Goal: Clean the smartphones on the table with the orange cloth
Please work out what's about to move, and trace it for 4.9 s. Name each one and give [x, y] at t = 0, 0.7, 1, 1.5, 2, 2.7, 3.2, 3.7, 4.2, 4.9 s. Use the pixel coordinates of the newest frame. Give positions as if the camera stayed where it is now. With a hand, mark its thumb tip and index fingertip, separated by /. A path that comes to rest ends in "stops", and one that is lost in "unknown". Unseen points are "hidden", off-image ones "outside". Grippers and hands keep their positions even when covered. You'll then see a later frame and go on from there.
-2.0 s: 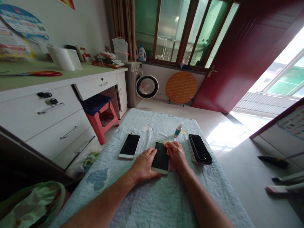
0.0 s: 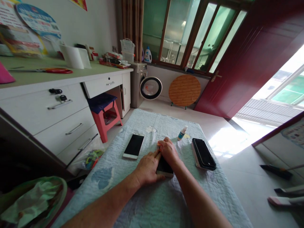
orange cloth: [159, 144] [167, 146] [158, 145] [173, 148] [163, 146] [170, 150] [160, 145] [172, 147] [170, 148] [163, 151]
left hand: [165, 179]/[165, 153] [165, 180]/[164, 154] [165, 179]/[165, 152] [164, 180]/[163, 154] [164, 180]/[164, 152] [164, 180]/[161, 153] [164, 180]/[162, 153] [166, 179]/[166, 156] [171, 179]/[167, 162] [171, 179]/[168, 169]
right hand: [162, 145]/[159, 149] [168, 145]/[165, 149] [161, 145]/[157, 147] [173, 147]/[170, 148] [164, 149]/[160, 150] [170, 150]/[166, 148] [160, 147]/[157, 145] [172, 147]/[170, 145] [170, 147]/[169, 145] [164, 151]/[161, 152]

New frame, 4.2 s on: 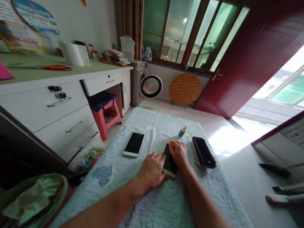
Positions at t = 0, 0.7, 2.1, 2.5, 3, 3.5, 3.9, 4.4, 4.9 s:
orange cloth: [171, 146] [163, 149] [164, 151] [167, 149] [171, 147] [164, 151] [173, 145] [164, 140] [170, 142]
left hand: [171, 176]/[167, 160] [171, 176]/[168, 167] [172, 175]/[165, 152] [169, 176]/[164, 149] [172, 177]/[165, 153] [173, 177]/[167, 155] [171, 176]/[168, 158] stops
right hand: [171, 145]/[169, 143] [164, 149]/[161, 150] [164, 151]/[161, 154] [165, 171]/[162, 176] [172, 147]/[169, 149] [167, 150]/[163, 151] [174, 145]/[171, 145] [166, 140]/[164, 140] [172, 142]/[169, 143]

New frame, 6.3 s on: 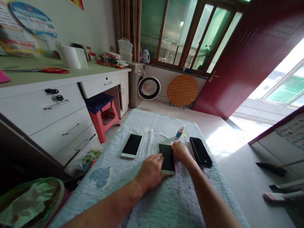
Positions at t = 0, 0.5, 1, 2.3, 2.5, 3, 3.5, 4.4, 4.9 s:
orange cloth: [173, 147] [174, 169] [172, 155] [162, 140] [166, 144] [170, 176] [167, 146] [157, 146] [157, 146]
left hand: [170, 175]/[165, 158] [164, 172]/[162, 157] [163, 173]/[161, 157] [163, 173]/[162, 158] [163, 175]/[164, 159] [166, 175]/[164, 160] [164, 176]/[163, 162] [162, 172]/[164, 173] [164, 171]/[166, 171]
right hand: [174, 147]/[173, 149] [174, 168]/[173, 173] [173, 152]/[171, 154] [163, 139]/[160, 140] [167, 142]/[164, 143] [170, 171]/[163, 174] [166, 145]/[163, 144] [159, 147]/[157, 151] [159, 158]/[155, 163]

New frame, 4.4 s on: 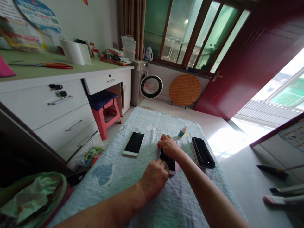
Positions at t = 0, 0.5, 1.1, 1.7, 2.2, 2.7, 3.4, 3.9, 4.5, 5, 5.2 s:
orange cloth: [160, 144] [159, 145] [158, 146] [160, 142] hidden hidden [168, 143] [173, 146] [170, 162] [163, 148] [166, 155]
left hand: [164, 171]/[166, 172] [166, 170]/[168, 170] [166, 172]/[167, 173] [166, 172]/[167, 173] [165, 171]/[167, 171] [166, 172]/[167, 173] [168, 173]/[168, 175] [167, 171]/[166, 175] [166, 169]/[165, 173] [164, 172]/[166, 166] [166, 174]/[168, 150]
right hand: [161, 146]/[159, 149] [161, 157]/[158, 161] [159, 145]/[157, 145] [161, 144]/[160, 146] [160, 157]/[159, 160] [160, 150]/[159, 153] [169, 140]/[167, 143] [173, 145]/[171, 147] [174, 161]/[169, 163] [165, 147]/[162, 148] [164, 158]/[162, 160]

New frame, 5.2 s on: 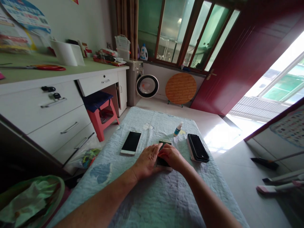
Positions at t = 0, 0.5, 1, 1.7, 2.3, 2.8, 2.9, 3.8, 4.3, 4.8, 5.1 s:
orange cloth: [163, 152] [173, 169] [159, 167] [176, 161] [180, 176] [172, 168] [173, 170] [162, 170] [161, 169] [160, 169] [169, 169]
left hand: [163, 170]/[164, 147] [158, 171]/[164, 157] [159, 170]/[164, 156] [159, 174]/[164, 156] [160, 172]/[164, 156] [157, 159]/[162, 153] [157, 159]/[161, 153] [158, 162]/[161, 153] stops
right hand: [161, 155]/[158, 157] [171, 168]/[167, 171] [160, 166]/[158, 169] [173, 154]/[173, 158] [176, 169]/[176, 172] [171, 163]/[171, 167] [171, 165]/[170, 169] [164, 167]/[163, 169] [163, 168]/[160, 168] [162, 167]/[160, 167] [172, 169]/[170, 169]

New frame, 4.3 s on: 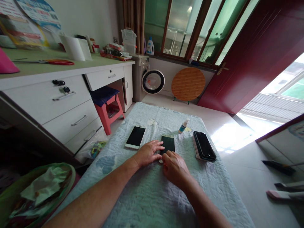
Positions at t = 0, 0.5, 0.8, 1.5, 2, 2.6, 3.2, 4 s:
orange cloth: [164, 165] [164, 165] [173, 166] hidden hidden hidden [185, 169] [172, 149]
left hand: [162, 158]/[165, 149] [162, 158]/[166, 149] [161, 158]/[165, 149] [162, 158]/[165, 149] [161, 158]/[165, 149] [161, 158]/[165, 149] [161, 157]/[165, 149] [166, 164]/[167, 162]
right hand: [167, 164]/[164, 164] [166, 163]/[164, 163] [176, 165]/[174, 166] [167, 163]/[164, 164] [172, 164]/[169, 167] [165, 162]/[163, 164] [182, 159]/[181, 161] [176, 147]/[174, 148]

